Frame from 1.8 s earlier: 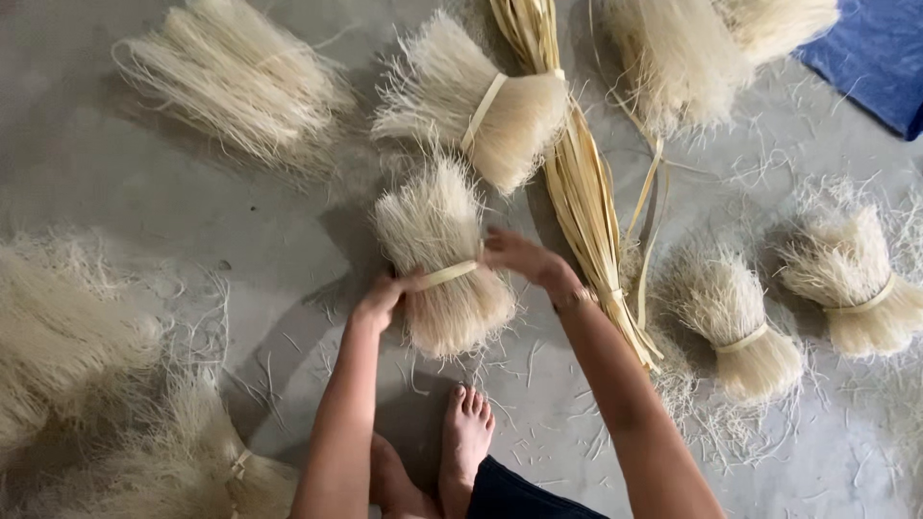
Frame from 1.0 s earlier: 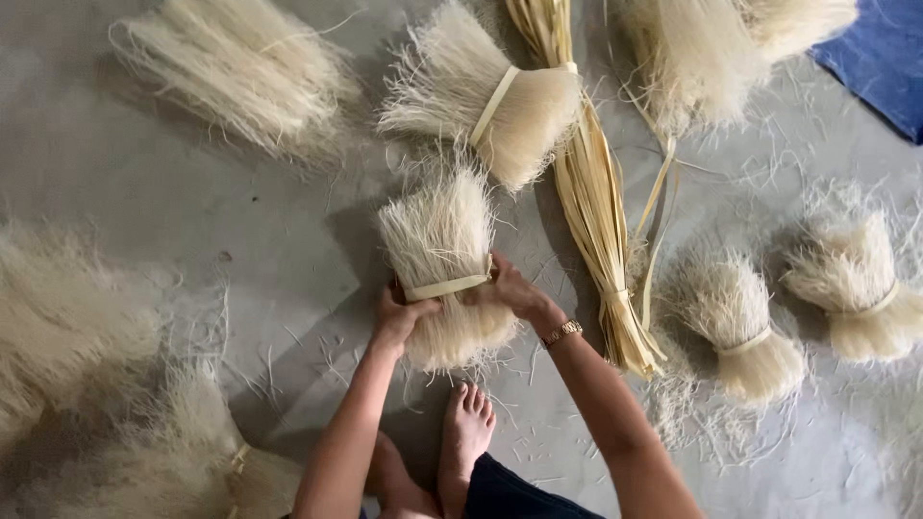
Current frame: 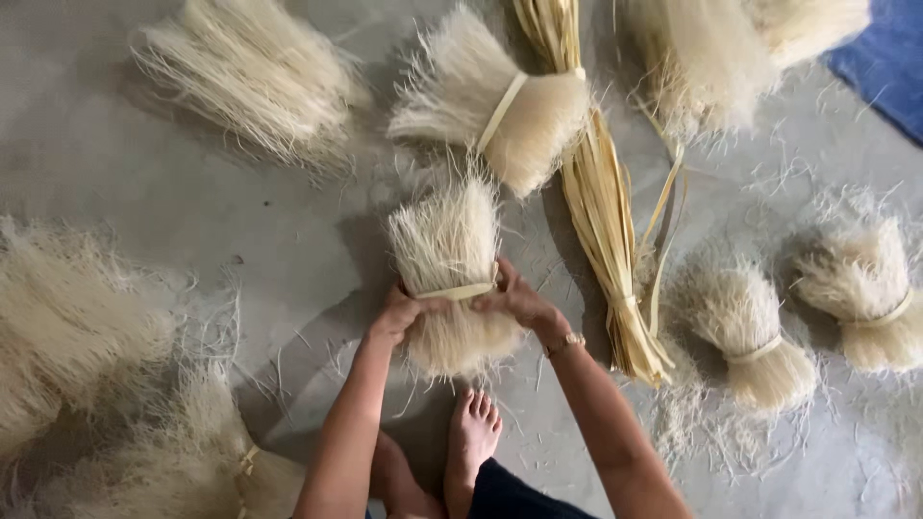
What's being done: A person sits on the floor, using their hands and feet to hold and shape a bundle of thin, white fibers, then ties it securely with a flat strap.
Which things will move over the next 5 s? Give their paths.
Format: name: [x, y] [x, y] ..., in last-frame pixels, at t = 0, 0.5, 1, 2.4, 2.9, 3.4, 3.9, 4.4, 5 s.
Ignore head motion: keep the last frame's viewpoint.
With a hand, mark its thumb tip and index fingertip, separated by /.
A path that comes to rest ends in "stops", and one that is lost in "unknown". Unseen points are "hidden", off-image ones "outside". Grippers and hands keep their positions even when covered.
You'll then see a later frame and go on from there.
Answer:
tied bundle of white fibers: [454, 278] [414, 194] [322, 195] [405, 316] [427, 334] [421, 329] [404, 328] [396, 337] [395, 283]
left hand: [459, 306]/[424, 274] [424, 235]/[414, 217] [365, 246]/[359, 234] [354, 362]/[370, 329] [375, 371]/[405, 305] [360, 383]/[393, 312] [346, 382]/[380, 314] [335, 394]/[374, 318] [356, 319]/[376, 263]
right hand: [480, 307]/[479, 250] [491, 209]/[505, 127] [476, 311]/[461, 301] [533, 224]/[506, 211] [487, 284]/[469, 207] [507, 242]/[476, 202] [523, 215]/[489, 181] [543, 199]/[515, 151] [552, 133]/[561, 83]

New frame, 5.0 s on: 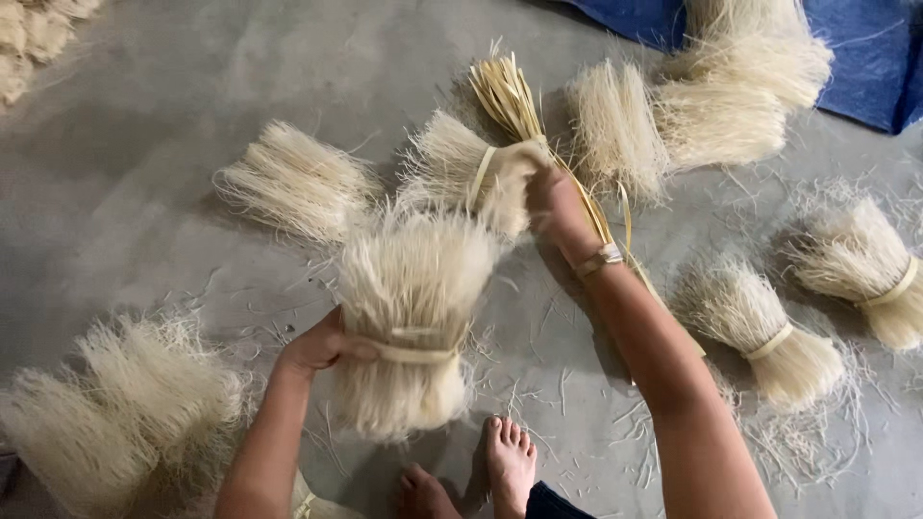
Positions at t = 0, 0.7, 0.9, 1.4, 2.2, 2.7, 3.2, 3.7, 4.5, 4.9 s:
tied bundle of white fibers: [408, 324] [416, 325] [417, 323] [420, 329] [417, 335] [430, 339] [414, 331] [421, 324] [421, 362] [414, 320]
left hand: [379, 356]/[392, 312] [404, 358]/[404, 319] [409, 361]/[404, 321] [413, 372]/[402, 322] [403, 382]/[397, 333] [408, 384]/[408, 328] [400, 372]/[401, 331] [400, 360]/[399, 313] [393, 401]/[409, 343] [396, 366]/[394, 320]
right hand: [508, 189]/[506, 154] [520, 213]/[506, 195] [485, 252]/[495, 256] [477, 266]/[456, 260] [512, 270]/[501, 276] [516, 263]/[505, 272] [530, 263]/[498, 232] [536, 242]/[515, 225] [504, 270]/[482, 277] [512, 243]/[526, 196]

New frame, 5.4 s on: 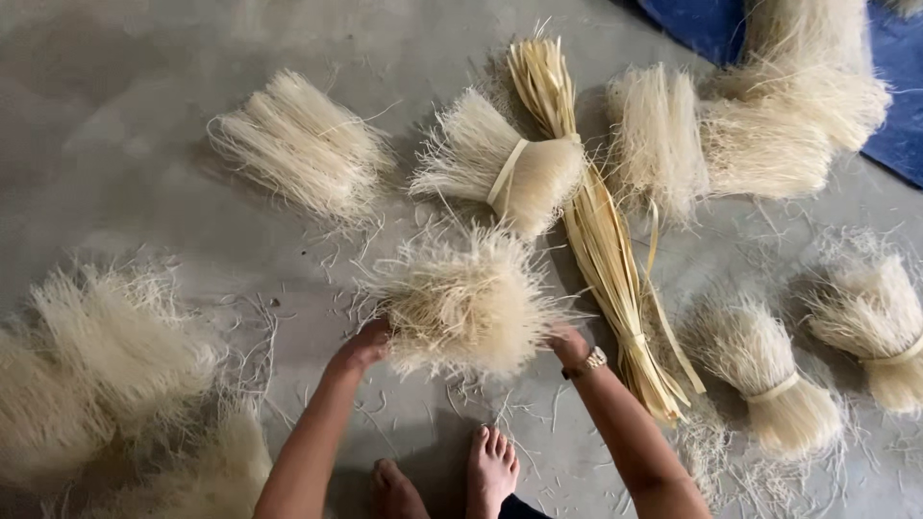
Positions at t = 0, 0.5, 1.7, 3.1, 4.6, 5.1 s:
tied bundle of white fibers: [461, 307] [462, 264] [355, 177] outside hidden hidden
tied bundle of white fibers: [500, 167] [500, 167] [529, 167] [158, 164] [192, 203] [192, 203]
left hand: [407, 338]/[404, 308] [421, 299]/[431, 278] [379, 210]/[355, 196] outside unknown
right hand: [536, 334]/[532, 328] [536, 289]/[530, 296] [528, 207]/[533, 196] [164, 179]/[182, 164] [520, 147]/[516, 130] [603, 206]/[607, 206]

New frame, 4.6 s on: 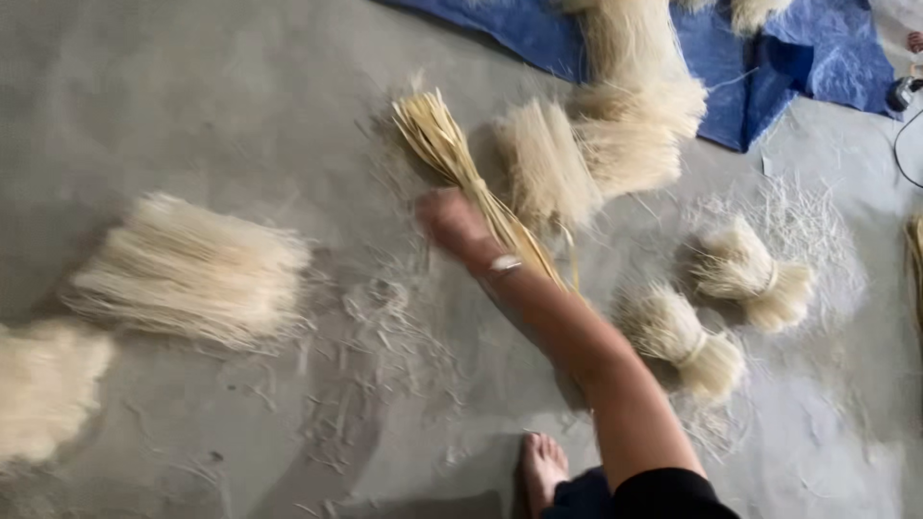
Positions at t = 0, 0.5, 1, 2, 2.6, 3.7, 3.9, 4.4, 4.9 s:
loose bundle of white fibers: [195, 271] [195, 271] [195, 271] [195, 271] [216, 281] [367, 389] [381, 403] [384, 403] [397, 422]
flat pale yellow strap: hidden hidden [638, 327] [385, 411] [393, 424] stops
right hand: [426, 222]/[418, 205] [514, 254]/[517, 251] [653, 296]/[653, 309] [423, 379]/[398, 346] [222, 270]/[245, 243] [371, 425]/[372, 371] [390, 407]/[417, 382] [401, 371]/[418, 351] [418, 395]/[415, 375]

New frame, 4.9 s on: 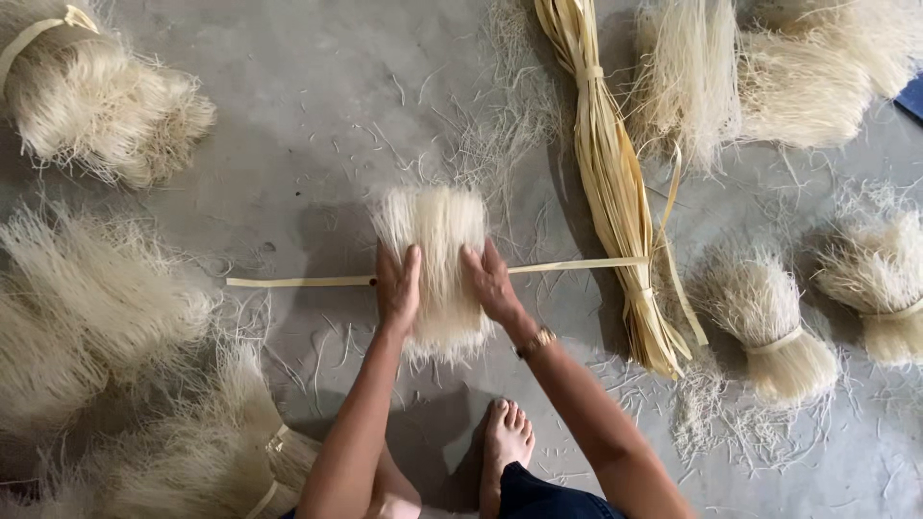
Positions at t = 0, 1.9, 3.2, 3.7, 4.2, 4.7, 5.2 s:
loose bundle of white fibers: [436, 268] [439, 284] [437, 288] [438, 313] [450, 255] [442, 270] [436, 265]
left hand: [413, 251]/[380, 240] [444, 278]/[381, 245] [411, 277]/[401, 289] [437, 310]/[424, 296] [409, 305]/[409, 248] [394, 296]/[429, 291] [433, 299]/[419, 264]
right hand: [463, 252]/[466, 238] [470, 268]/[482, 267] [474, 273]/[490, 272] [441, 311]/[441, 304] [506, 228]/[470, 198] [487, 284]/[454, 280] [459, 277]/[495, 239]

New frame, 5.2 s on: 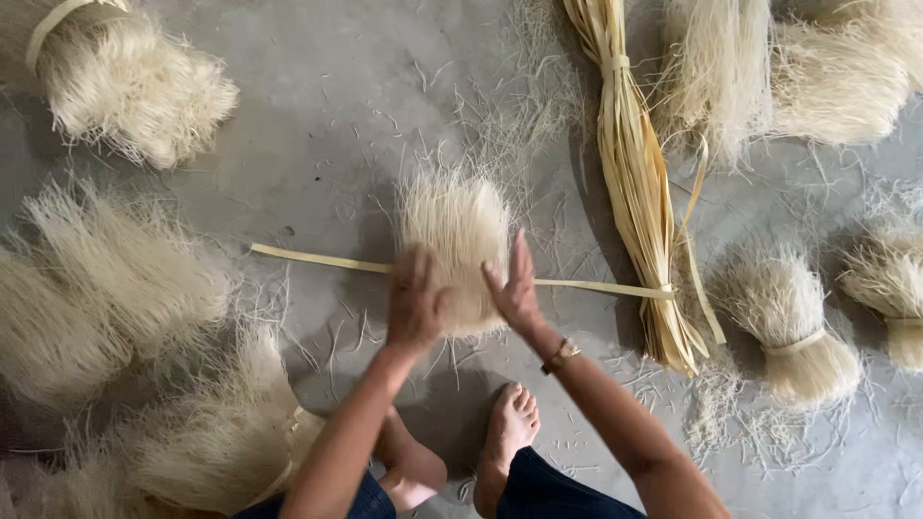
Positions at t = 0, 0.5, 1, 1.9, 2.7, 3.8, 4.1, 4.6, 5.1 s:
loose bundle of white fibers: [456, 252] [459, 254] [464, 254] [462, 254] [459, 252] [500, 297] [487, 303] [477, 322] [477, 322]
flat pale yellow strap: [459, 275] [459, 275] [459, 275] [459, 275] [458, 262] [467, 265] [474, 268] [475, 286] [488, 287]
left hand: [450, 286]/[439, 250] [458, 300]/[455, 264] [433, 269]/[406, 245] [431, 297]/[425, 273] [359, 235]/[368, 234] [481, 274]/[483, 284] [483, 278]/[486, 289] [490, 296]/[487, 317] [504, 303]/[492, 322]
right hand: [478, 265]/[515, 228] [496, 276]/[502, 282] [502, 268]/[504, 274] [500, 266]/[517, 261] [561, 238]/[556, 242] [492, 290]/[482, 278] [496, 270]/[503, 274] [494, 288]/[506, 292] [485, 267]/[484, 272]

